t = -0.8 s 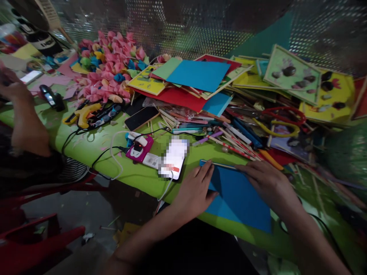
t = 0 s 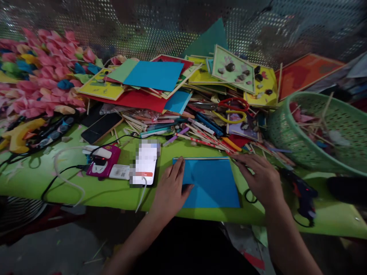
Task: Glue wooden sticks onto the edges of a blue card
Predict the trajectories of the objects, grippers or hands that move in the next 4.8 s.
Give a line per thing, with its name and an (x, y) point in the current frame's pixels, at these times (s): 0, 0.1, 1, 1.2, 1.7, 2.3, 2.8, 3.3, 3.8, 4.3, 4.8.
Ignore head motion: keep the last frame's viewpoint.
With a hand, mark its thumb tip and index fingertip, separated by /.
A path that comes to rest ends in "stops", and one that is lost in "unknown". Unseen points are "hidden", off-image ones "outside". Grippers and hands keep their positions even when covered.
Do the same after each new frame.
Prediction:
left hand: (192, 183)/(187, 161) (192, 183)/(187, 160) (193, 182)/(187, 160) (193, 181)/(186, 160) (192, 179)/(187, 160) (188, 177)/(187, 161) (191, 179)/(186, 160) (192, 189)/(192, 176) (188, 191)/(190, 186) (185, 184)/(186, 169) (189, 176)/(188, 159)
right hand: (237, 162)/(231, 156) (236, 166)/(228, 158) (226, 168)/(219, 159) (225, 168)/(219, 158) (225, 168)/(219, 158) (212, 171)/(207, 158) (206, 171)/(201, 159) (204, 172)/(199, 158) (185, 169)/(177, 160) (205, 168)/(197, 156) (226, 169)/(220, 158)

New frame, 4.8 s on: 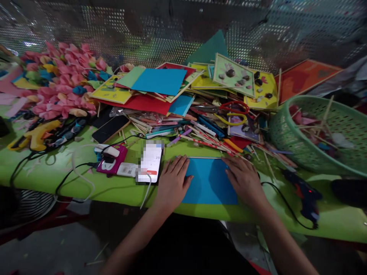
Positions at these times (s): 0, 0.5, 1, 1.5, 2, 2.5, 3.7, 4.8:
left hand: (191, 175)/(190, 159) (192, 174)/(190, 158) (196, 178)/(193, 160) stops
right hand: (227, 169)/(222, 158) (226, 169)/(222, 159) (221, 172)/(216, 159) stops

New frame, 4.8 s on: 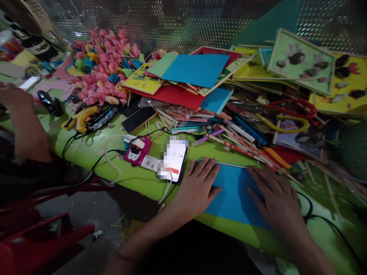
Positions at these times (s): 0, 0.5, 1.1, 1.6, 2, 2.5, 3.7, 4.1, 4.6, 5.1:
blue card: (234, 192) (236, 192) (230, 188) (227, 187) (226, 188) (230, 190) (236, 193) (236, 195) (236, 198) (237, 199)
thin wooden stick: (231, 165) (232, 165) (230, 163) (228, 164) (228, 164) (231, 164) (235, 164) (235, 166) (238, 170) (238, 169)
left hand: (223, 189)/(220, 166) (221, 190)/(219, 166) (218, 195)/(218, 166) (218, 205)/(223, 175) (218, 207)/(224, 175) (220, 196)/(221, 169) (216, 184)/(218, 166) (217, 191)/(218, 169) (224, 190)/(224, 167) (227, 185)/(222, 163)
right hand: (251, 187)/(250, 167) (252, 189)/(250, 168) (252, 187)/(250, 166) (252, 187)/(250, 166) (252, 188)/(250, 167) (251, 187)/(250, 167) (288, 210)/(283, 195) (281, 197)/(273, 180) (250, 185)/(246, 172) (248, 185)/(243, 172)

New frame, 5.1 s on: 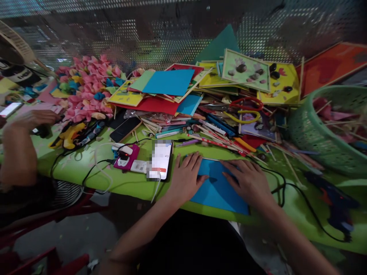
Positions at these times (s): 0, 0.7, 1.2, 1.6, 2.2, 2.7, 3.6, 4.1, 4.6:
blue card: (218, 185) (214, 185) (213, 185) (213, 184) (218, 183) (216, 183) (213, 185) (222, 197) (219, 193)
thin wooden stick: (216, 160) (211, 159) (211, 159) (212, 159) (217, 159) (216, 159) (212, 160) (204, 172) (200, 168)
left hand: (208, 174)/(203, 156) (196, 167)/(194, 156) (194, 167)/(192, 154) (196, 168)/(195, 155) (201, 171)/(201, 156) (198, 169)/(199, 155) (198, 176)/(198, 163) (200, 208)/(203, 194) (209, 195)/(210, 179)
right hand: (225, 171)/(221, 161) (223, 173)/(220, 160) (226, 173)/(222, 160) (228, 172)/(223, 160) (241, 166)/(235, 163) (237, 166)/(235, 161) (236, 190)/(230, 178) (227, 186)/(225, 170) (219, 182)/(216, 165)

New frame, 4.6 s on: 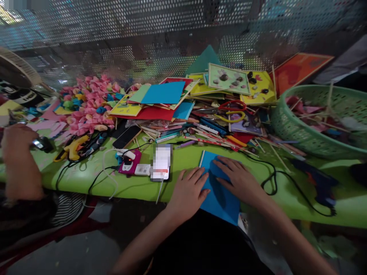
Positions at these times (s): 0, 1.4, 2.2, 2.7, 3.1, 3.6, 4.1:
blue card: (219, 187) (215, 182) (216, 184) (213, 181) (214, 181) (215, 178) (215, 177)
thin wooden stick: (199, 167) (213, 160) (211, 161) (208, 158) (209, 158) (212, 156) (211, 155)
left hand: (210, 189)/(210, 175) (217, 196)/(213, 174) (207, 174)/(203, 158) (205, 174)/(200, 158) (205, 173)/(200, 158) (203, 172)/(199, 157) (208, 169)/(204, 151)
right hand: (218, 177)/(214, 163) (237, 187)/(235, 178) (228, 178)/(224, 164) (224, 175)/(221, 159) (223, 175)/(220, 158) (254, 174)/(253, 158) (243, 148)/(243, 149)

